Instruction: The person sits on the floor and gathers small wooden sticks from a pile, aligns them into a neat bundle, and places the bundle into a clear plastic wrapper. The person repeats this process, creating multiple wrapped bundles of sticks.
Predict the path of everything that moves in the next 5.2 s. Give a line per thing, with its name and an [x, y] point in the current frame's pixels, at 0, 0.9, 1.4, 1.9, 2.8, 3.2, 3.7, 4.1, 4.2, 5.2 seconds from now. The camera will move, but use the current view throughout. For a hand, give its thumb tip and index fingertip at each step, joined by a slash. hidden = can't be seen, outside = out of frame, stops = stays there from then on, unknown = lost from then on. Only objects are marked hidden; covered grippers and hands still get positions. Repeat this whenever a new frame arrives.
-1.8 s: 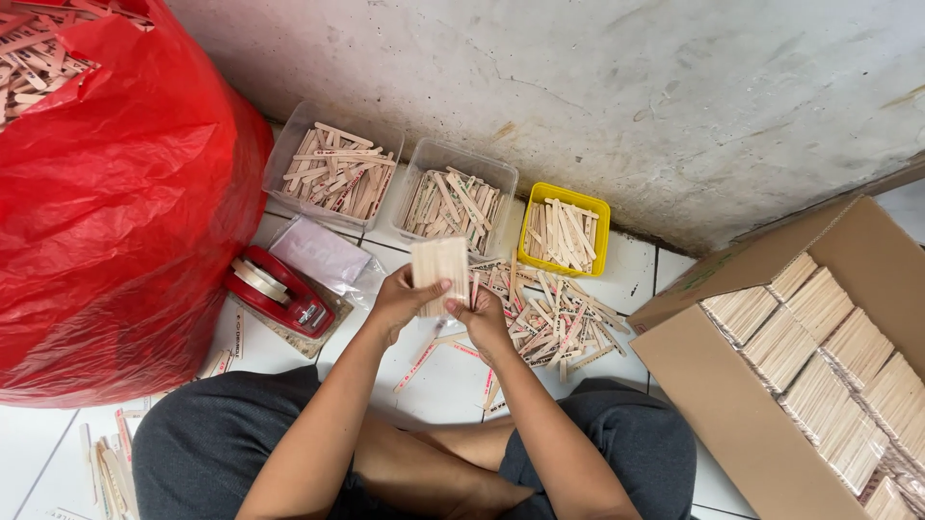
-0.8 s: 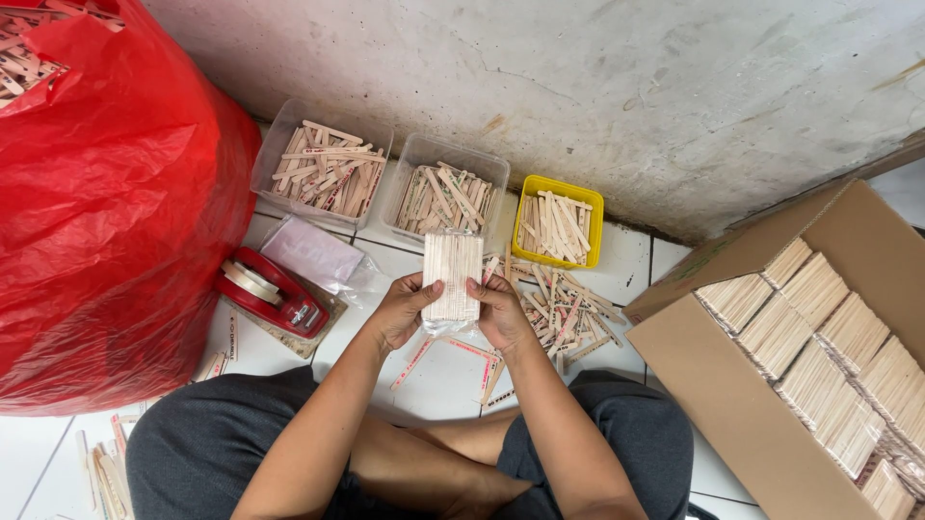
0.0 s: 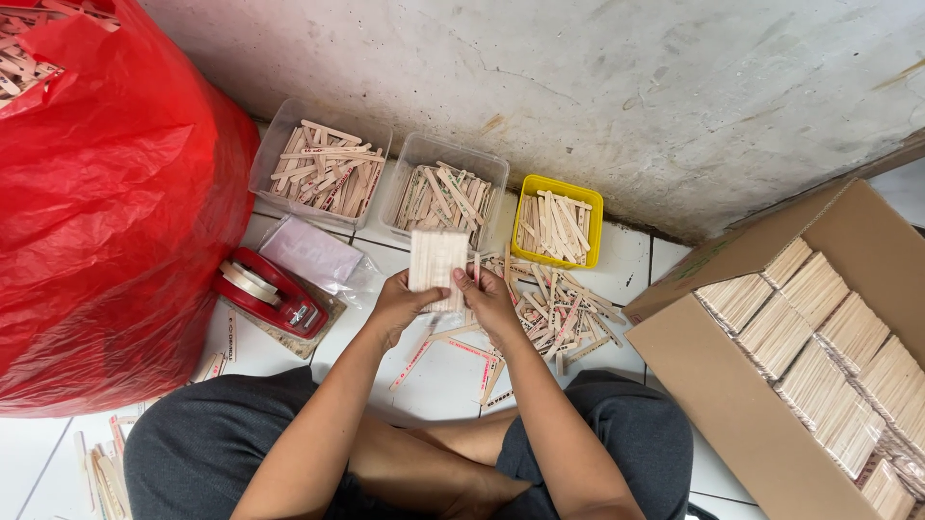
bundle of wooden sticks in clear plastic wrapper: [438, 269] [368, 247] [372, 247] [369, 247] [370, 250] [371, 249] [404, 251] [388, 253] [382, 256] [398, 253]
left hand: [456, 290]/[444, 277] [395, 250]/[377, 248] [399, 247]/[377, 245] [399, 247]/[374, 242] [397, 246]/[375, 247] [399, 246]/[377, 246] [433, 258]/[421, 255] [424, 258]/[406, 258] [421, 254]/[399, 256] [435, 269]/[416, 261]
right hand: [456, 271]/[450, 276] [425, 320]/[415, 298] [426, 311]/[420, 294] [426, 308]/[419, 293] [428, 307]/[422, 291] [420, 302]/[416, 291] [433, 287]/[441, 304] [425, 297]/[428, 301] [424, 298]/[426, 299] [430, 296]/[436, 299]

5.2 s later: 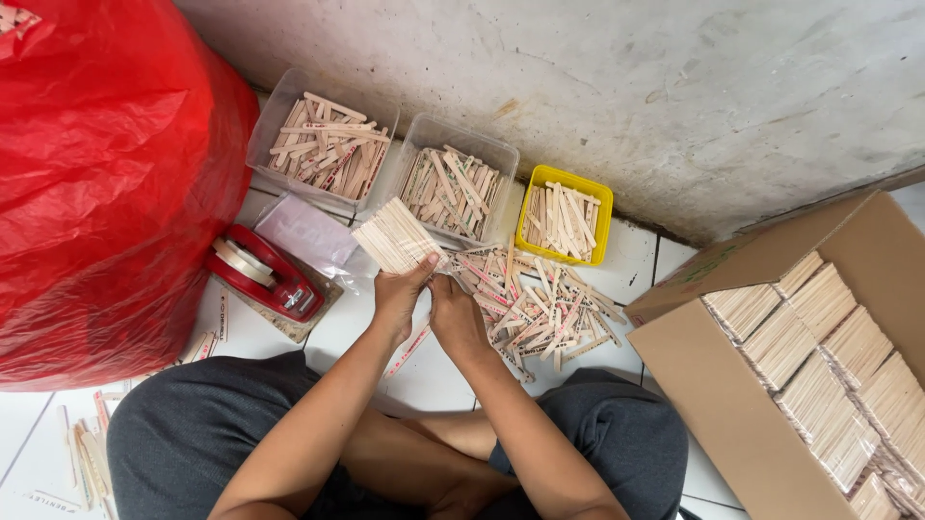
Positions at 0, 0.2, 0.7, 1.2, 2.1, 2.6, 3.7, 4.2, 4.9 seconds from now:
bundle of wooden sticks in clear plastic wrapper: [400, 241] [394, 233] [400, 231] [412, 265] [415, 268] [424, 280] [439, 269] [442, 271] [452, 277]
left hand: [438, 259]/[418, 250] [438, 256]/[413, 240] [444, 262]/[423, 246] [418, 268]/[403, 231] [429, 271]/[407, 253] [445, 287]/[424, 272] [456, 275]/[437, 257] [460, 274]/[441, 257] [459, 289]/[442, 254]
right hand: [431, 287]/[437, 291] [444, 287]/[447, 288] [443, 283]/[443, 284] [467, 290]/[467, 292] [505, 274]/[489, 278] [487, 287]/[466, 292] [478, 258]/[481, 267] [471, 265]/[476, 261] [470, 271]/[487, 240]

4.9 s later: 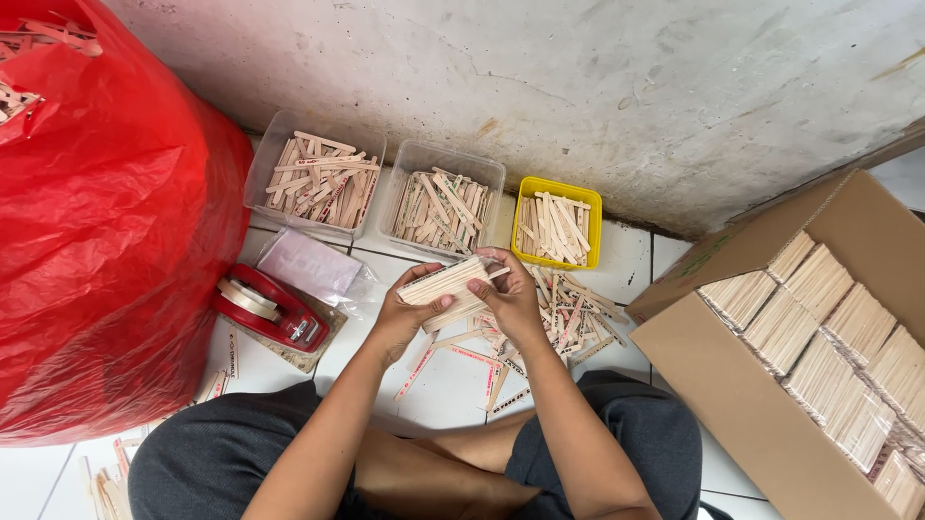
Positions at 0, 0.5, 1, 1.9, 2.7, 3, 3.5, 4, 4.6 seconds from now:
left hand: [457, 301]/[439, 269] [455, 318]/[448, 304] [462, 310]/[446, 286] [447, 300]/[445, 288] [451, 301]/[442, 288] [451, 302]/[437, 279] [443, 306]/[437, 282] [439, 310]/[441, 286] [425, 280]/[422, 269]
right hand: [466, 283]/[480, 251] [446, 300]/[454, 262] [454, 285]/[459, 267] [448, 296]/[452, 279] [453, 300]/[444, 282] [450, 300]/[441, 286] [446, 304]/[439, 293] [440, 300]/[446, 292] [428, 338]/[436, 278]

